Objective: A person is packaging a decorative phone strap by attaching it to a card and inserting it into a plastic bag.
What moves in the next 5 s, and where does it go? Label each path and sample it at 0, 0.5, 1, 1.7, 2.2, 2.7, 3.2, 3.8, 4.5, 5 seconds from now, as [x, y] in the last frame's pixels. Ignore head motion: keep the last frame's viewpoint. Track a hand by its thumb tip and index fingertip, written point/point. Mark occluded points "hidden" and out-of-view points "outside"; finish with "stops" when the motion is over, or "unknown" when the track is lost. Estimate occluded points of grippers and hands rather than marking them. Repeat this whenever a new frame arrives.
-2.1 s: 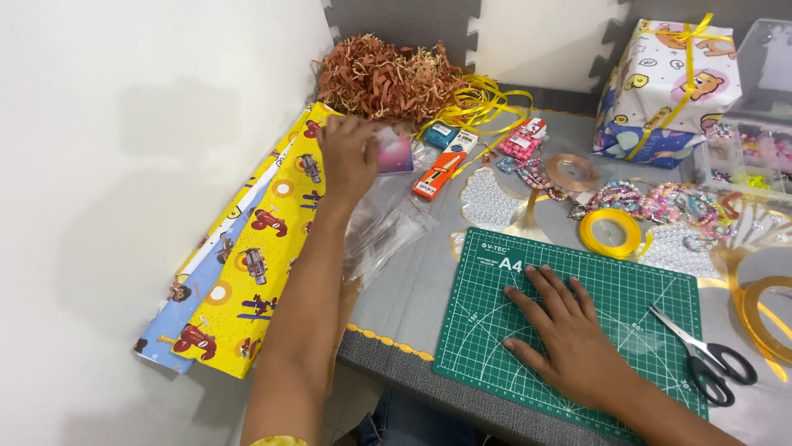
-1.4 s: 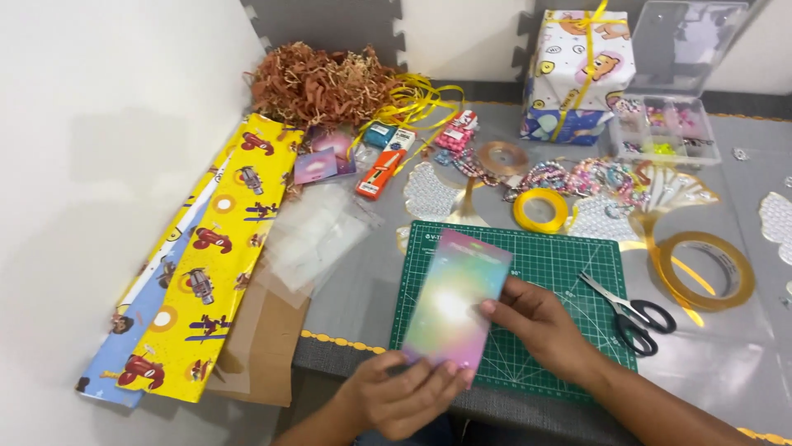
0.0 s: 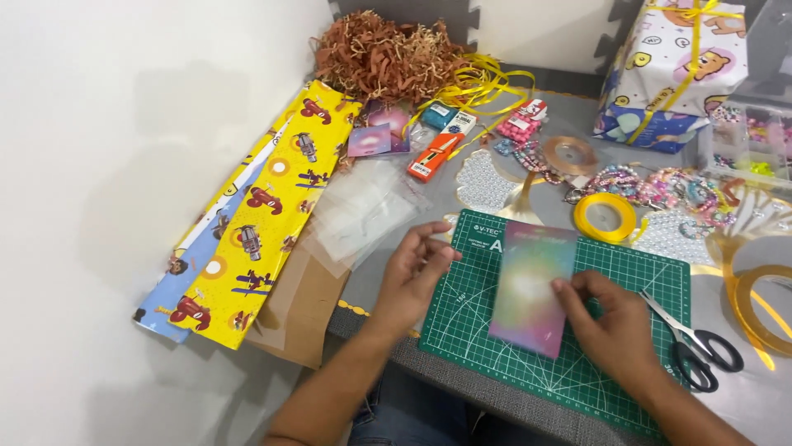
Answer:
pastel phone strap card: [533, 287] [536, 277] [535, 273] [544, 268] [546, 268] [545, 266] [538, 270] stops
pink, blue and dark beaded strap: [530, 156] [530, 156] [533, 158] [544, 128] [591, 218] [500, 141] [490, 141] [480, 140] stops
left hand: [450, 250]/[450, 228] [414, 202]/[412, 180] [519, 163]/[520, 135] [557, 111]/[563, 105] [630, 179]/[634, 174] [515, 108]/[522, 107] [520, 113]/[534, 82] [568, 184]/[575, 177] [569, 179]/[582, 171] [558, 169]/[562, 167]
right hand: [559, 288]/[565, 305] [557, 277]/[573, 290] [554, 274]/[571, 280] [566, 262]/[580, 247] [566, 266]/[565, 264] [570, 265]/[569, 240] [557, 271]/[552, 265] stops

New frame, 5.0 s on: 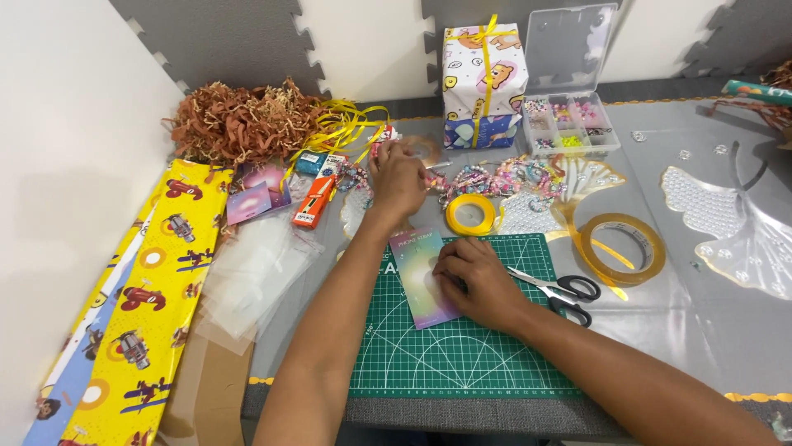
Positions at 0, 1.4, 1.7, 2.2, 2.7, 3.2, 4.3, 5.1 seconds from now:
pastel beaded phone strap with metal clasp: hidden hidden hidden [414, 207] [404, 210] [435, 205] [409, 183] [445, 188]
bright pink beaded strap: hidden [464, 224] [481, 237] [507, 167] hidden hidden hidden hidden
yellow ribbon roll: [470, 214] [470, 214] [470, 214] [470, 214] [470, 214] [470, 214] [467, 199] [425, 211]
left hand: [424, 183]/[426, 181] [468, 201]/[477, 193] [442, 189]/[448, 173] [414, 199]/[414, 193] [406, 173]/[408, 182] [411, 217]/[426, 176] [406, 174]/[414, 175] [439, 201]/[441, 196]
right hand: [439, 277]/[437, 275] [441, 262]/[454, 218] [483, 223]/[477, 225] [527, 149]/[520, 147] [464, 204]/[468, 179] [456, 191]/[442, 197] [473, 212]/[475, 200] [453, 196]/[453, 193]

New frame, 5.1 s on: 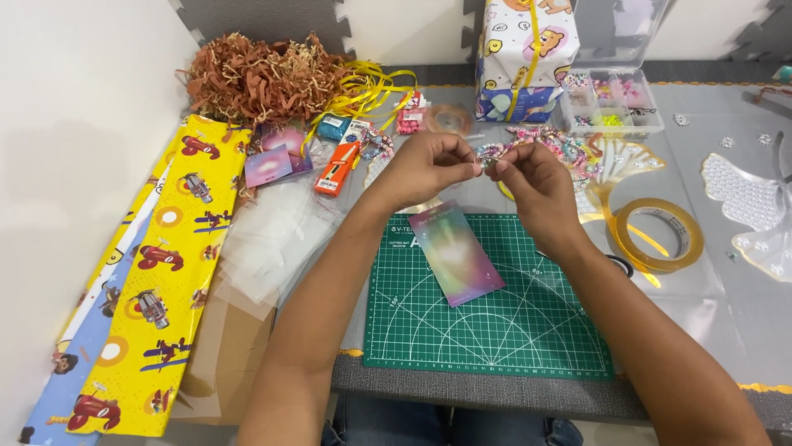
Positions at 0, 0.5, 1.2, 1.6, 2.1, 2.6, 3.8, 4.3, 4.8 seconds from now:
pastel beaded phone strap with metal clasp: [488, 157] [485, 171] [481, 187] [482, 193] [471, 205] [477, 191] [479, 192] [477, 195] [476, 203]
left hand: [479, 170]/[481, 165] [474, 165]/[484, 155] [478, 164]/[482, 156] [476, 160]/[480, 159] [469, 181]/[471, 176] [469, 167]/[475, 142] [474, 175]/[476, 148] [472, 172]/[471, 148] [433, 234]/[429, 208]
right hand: [496, 165]/[496, 162] [500, 163]/[494, 156] [485, 168]/[465, 179] [483, 173]/[467, 182] [471, 190]/[459, 188] [476, 179]/[473, 172] [478, 185]/[476, 171] stops

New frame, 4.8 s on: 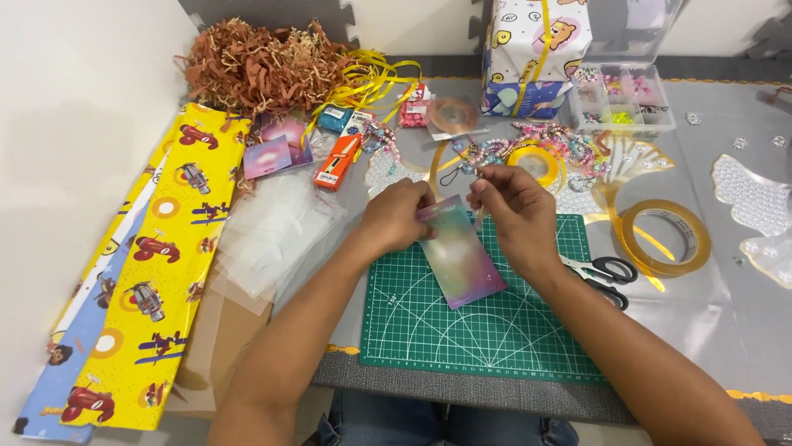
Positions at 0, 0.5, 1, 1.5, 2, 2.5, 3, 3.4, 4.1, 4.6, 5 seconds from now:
pastel phone strap card: [459, 253] [451, 216] [454, 216] [453, 219] [460, 227] [464, 229] [464, 232] [465, 234] [466, 223] [470, 221] [483, 195]
pastel beaded phone strap with metal clasp: [479, 204] [463, 193] [467, 195] [475, 208] [463, 193] [472, 194] [471, 194] [470, 194] [475, 190] [471, 187] [467, 187]
left hand: [434, 234]/[430, 207] [439, 195]/[441, 182] [438, 204]/[446, 184] [435, 186]/[451, 163] [448, 190]/[450, 190] [447, 189]/[450, 190] [447, 188]/[448, 188] [445, 189]/[448, 191] [452, 211]/[453, 182] [469, 211]/[463, 190] [462, 200]/[456, 184]
right hand: [478, 186]/[475, 173] [460, 199]/[459, 186] [467, 191]/[464, 181] [471, 187]/[467, 180] [470, 192]/[464, 183] [464, 201]/[466, 184] [460, 198]/[461, 181] [460, 198]/[460, 180] [471, 188]/[469, 173] [474, 191]/[472, 176] [470, 192]/[467, 182]

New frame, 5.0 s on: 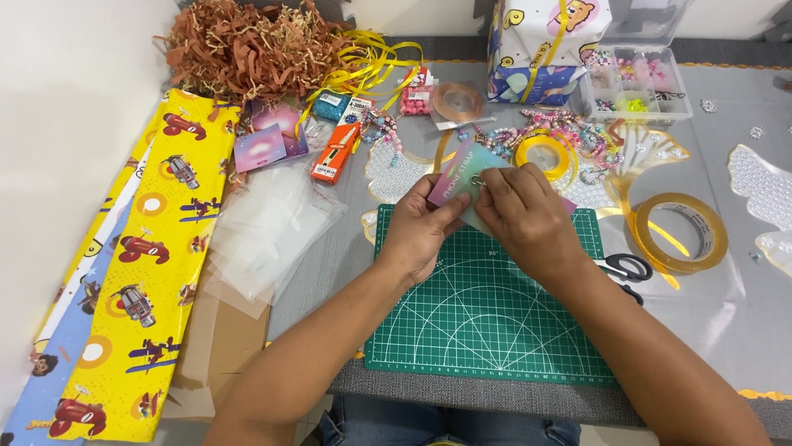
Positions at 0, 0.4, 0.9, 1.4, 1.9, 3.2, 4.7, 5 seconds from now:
pastel phone strap card: [497, 192] [498, 184] [503, 181] [504, 179] [506, 175] [478, 175] [492, 173] [490, 174]
pastel beaded phone strap with metal clasp: [479, 182] [479, 178] [481, 174] [479, 176] [477, 174] [506, 170] [482, 176] [480, 178]
left hand: [474, 196]/[466, 178] [472, 200]/[464, 181] [470, 188]/[471, 180] [474, 192]/[472, 182] [469, 191]/[470, 186] [445, 170]/[444, 159] [471, 191]/[472, 181] [471, 190]/[471, 181]
right hand: [481, 188]/[480, 177] [481, 184]/[478, 176] [476, 181]/[476, 170] [476, 182]/[477, 177] [476, 177]/[478, 174] [494, 166]/[501, 156] [490, 184]/[496, 178] [486, 187]/[495, 180]

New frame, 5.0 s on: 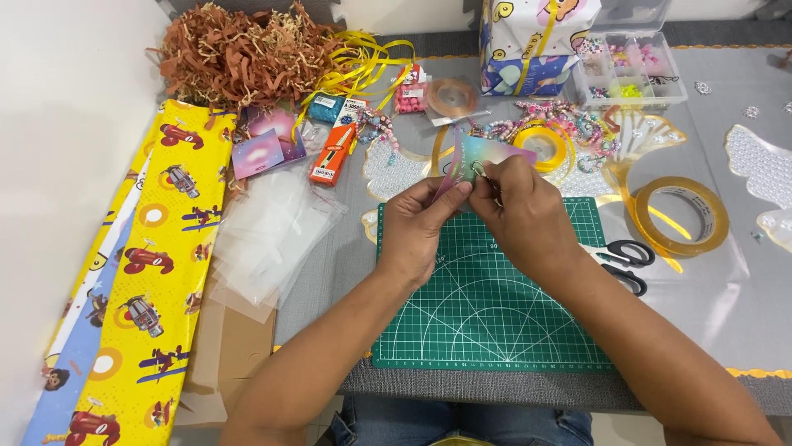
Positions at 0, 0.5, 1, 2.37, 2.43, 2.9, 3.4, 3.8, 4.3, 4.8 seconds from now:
pastel phone strap card: [489, 167] [491, 170] [491, 178] [449, 201] [450, 200] [451, 205] [470, 189] [483, 176] [499, 166] [501, 153]
pastel beaded phone strap with metal clasp: [479, 172] [477, 177] [469, 183] [445, 226] [447, 225] [449, 230] [462, 219] [471, 206] [483, 197] [482, 187]
left hand: [470, 184]/[469, 175] [474, 183]/[470, 181] [460, 185]/[455, 189] [453, 169]/[434, 142] [453, 170]/[431, 138] [459, 173]/[448, 160] [480, 193]/[467, 168] [474, 204]/[471, 190] [481, 194]/[437, 158] [472, 192]/[465, 191]
right hand: [486, 181]/[494, 173] [480, 182]/[489, 178] [468, 188]/[479, 185] [446, 197]/[443, 169] [445, 198]/[442, 169] [446, 197]/[445, 168] [462, 180]/[467, 158] [474, 165]/[485, 148] [486, 148]/[502, 133] [509, 132]/[507, 130]

